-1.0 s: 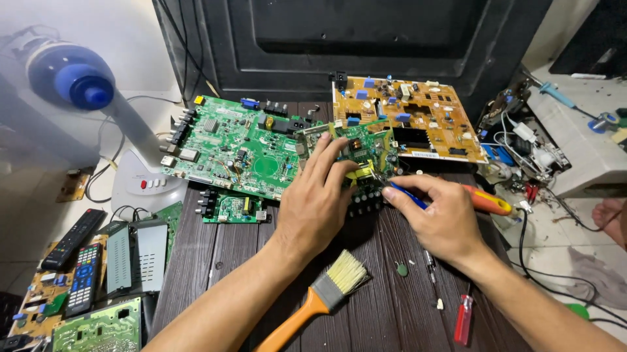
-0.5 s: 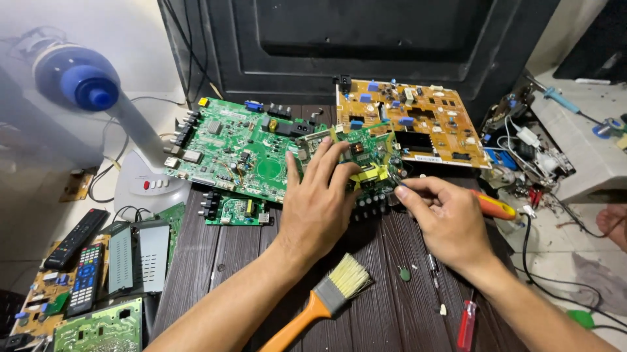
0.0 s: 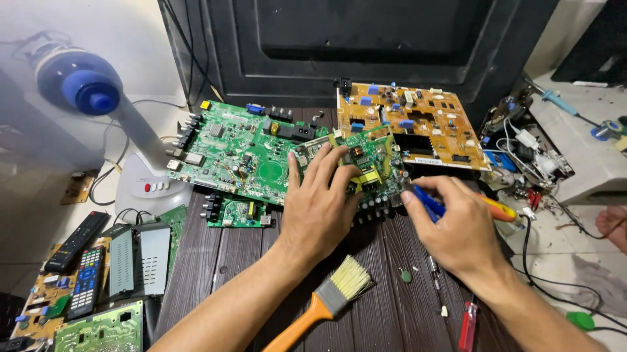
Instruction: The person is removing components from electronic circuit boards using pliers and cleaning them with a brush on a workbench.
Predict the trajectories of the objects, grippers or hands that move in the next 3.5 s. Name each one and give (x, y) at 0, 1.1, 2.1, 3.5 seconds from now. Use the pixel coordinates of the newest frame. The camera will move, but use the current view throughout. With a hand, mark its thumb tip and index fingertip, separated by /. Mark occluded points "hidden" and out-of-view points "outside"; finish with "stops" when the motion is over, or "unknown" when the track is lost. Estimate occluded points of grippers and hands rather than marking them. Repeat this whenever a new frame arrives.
blue-handled cutting pliers: (423, 198) (406, 197) (396, 194) (406, 200)
right hand: (405, 197)/(415, 186) (391, 196)/(404, 189) (390, 197)/(401, 184) (396, 202)/(408, 185)

